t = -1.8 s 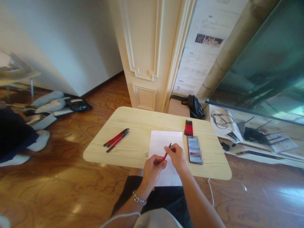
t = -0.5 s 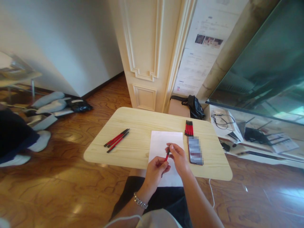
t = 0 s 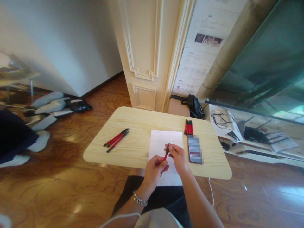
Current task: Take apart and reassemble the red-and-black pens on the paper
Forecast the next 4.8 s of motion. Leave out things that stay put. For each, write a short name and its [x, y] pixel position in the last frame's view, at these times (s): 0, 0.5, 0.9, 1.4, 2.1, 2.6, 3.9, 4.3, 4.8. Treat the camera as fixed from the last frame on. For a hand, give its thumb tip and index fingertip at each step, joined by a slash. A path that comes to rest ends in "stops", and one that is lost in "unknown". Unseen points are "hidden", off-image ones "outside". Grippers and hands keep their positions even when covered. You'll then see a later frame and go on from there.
red-and-black pen: [166, 156] [167, 157] [166, 158] [160, 151] [180, 148] [180, 148] [167, 138] [163, 138] [169, 137]
left hand: [168, 161]/[166, 162] [169, 162]/[166, 163] [168, 162]/[166, 163] [163, 153]/[162, 151] [162, 159]/[160, 152] [161, 159]/[159, 153] [155, 151]/[156, 143] stops
right hand: [171, 146]/[167, 146] [171, 146]/[167, 146] [169, 146]/[170, 152] [170, 153]/[168, 154] [191, 136]/[185, 137] [189, 136]/[185, 138] [161, 135]/[160, 137] [157, 138]/[156, 139] [162, 135]/[161, 137]

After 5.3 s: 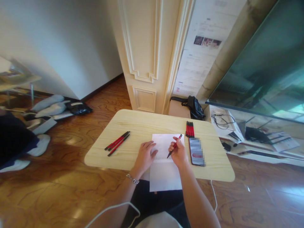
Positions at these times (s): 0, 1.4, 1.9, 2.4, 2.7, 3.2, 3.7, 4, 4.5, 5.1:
red-and-black pen: [175, 146] [172, 155] [196, 138] [198, 131] [195, 130] stops
red-and-black pen (barrel): [119, 145] [119, 145] [119, 145] [119, 145] [119, 145] [119, 145] [119, 144] [118, 144] [160, 152] [167, 155]
black pen grip tip: [126, 137] [126, 137] [126, 137] [126, 137] [126, 137] [126, 137] [127, 137] [126, 137] [161, 142] [167, 146]
left hand: [157, 150]/[158, 144] [171, 153]/[172, 155] [175, 156]/[174, 152] [170, 158]/[169, 154] [170, 158]/[169, 155] [162, 156]/[162, 153] [119, 146]/[118, 145] [119, 146]/[118, 148] [163, 154]/[161, 152] [169, 158]/[168, 157]
right hand: [179, 139]/[175, 138] [177, 162]/[176, 161] [196, 137]/[195, 138] [198, 132]/[198, 132] [196, 132]/[197, 132] [196, 130]/[197, 131] [171, 152]/[170, 152] [173, 152]/[172, 151] [173, 158]/[171, 153] [175, 158]/[171, 152]

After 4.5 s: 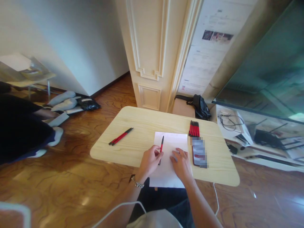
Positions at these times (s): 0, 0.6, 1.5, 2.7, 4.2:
red-and-black pen (barrel): [161, 149] [169, 153] [169, 156] [168, 164] [166, 165]
black pen grip tip: [162, 140] [169, 144] [169, 144] [170, 153] [168, 150]
left hand: [163, 152]/[162, 150] [170, 156]/[169, 155] [160, 160]/[159, 163] [170, 158]/[169, 163] [168, 158]/[171, 160]
right hand: [174, 157]/[172, 151] [176, 157]/[173, 151] [166, 144]/[172, 145] [173, 146]/[168, 148] [172, 148]/[168, 147]

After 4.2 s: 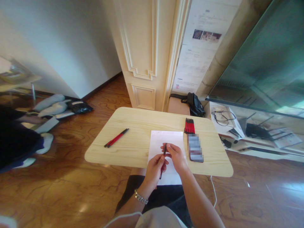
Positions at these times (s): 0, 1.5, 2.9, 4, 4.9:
red-and-black pen (barrel): [163, 162] [155, 169] [157, 170] [161, 168] [164, 168]
black pen grip tip: [165, 148] [158, 146] stops
thin ink refill: hidden [156, 151] [161, 152] [168, 148] [168, 147]
left hand: [165, 156]/[168, 157] [157, 157]/[158, 156] [161, 158]/[162, 157] [163, 158]/[162, 156] [165, 157]/[163, 159]
right hand: [168, 145]/[164, 145] [159, 143]/[161, 145] [164, 144]/[166, 147] [168, 145]/[168, 147] [171, 147]/[169, 147]

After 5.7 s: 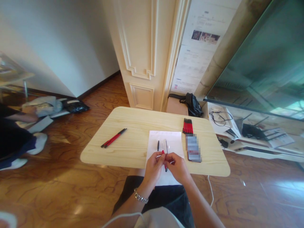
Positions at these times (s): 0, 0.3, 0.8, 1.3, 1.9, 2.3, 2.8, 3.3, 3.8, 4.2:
red-and-black pen (barrel): [164, 161] [174, 147] [172, 147] [173, 147] [171, 149] [160, 160] stops
left hand: [165, 155]/[165, 154] [166, 156]/[165, 153] [162, 157]/[162, 158] [160, 159]/[160, 160] [163, 159]/[163, 156] stops
right hand: [165, 162]/[165, 161] [174, 147]/[174, 145] [175, 146]/[175, 146] [178, 150]/[176, 150] [173, 146]/[171, 146] [171, 148]/[169, 147] [170, 146]/[170, 147] [166, 152]/[165, 150] [168, 146]/[168, 147] [168, 142]/[167, 143]

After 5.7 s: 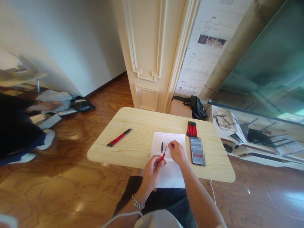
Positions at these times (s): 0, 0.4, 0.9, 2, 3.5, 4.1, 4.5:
black pen grip tip: [162, 147] [162, 147] [162, 147] [162, 147] [167, 148] [170, 148] [170, 148]
small pen spring: [169, 145] [171, 142] [171, 143] [164, 141] hidden hidden hidden
right hand: [169, 144]/[169, 145] [174, 142]/[172, 140] [173, 143]/[172, 142] [163, 141]/[164, 144] [169, 147]/[167, 148] [168, 149]/[170, 151] [174, 146]/[170, 143]

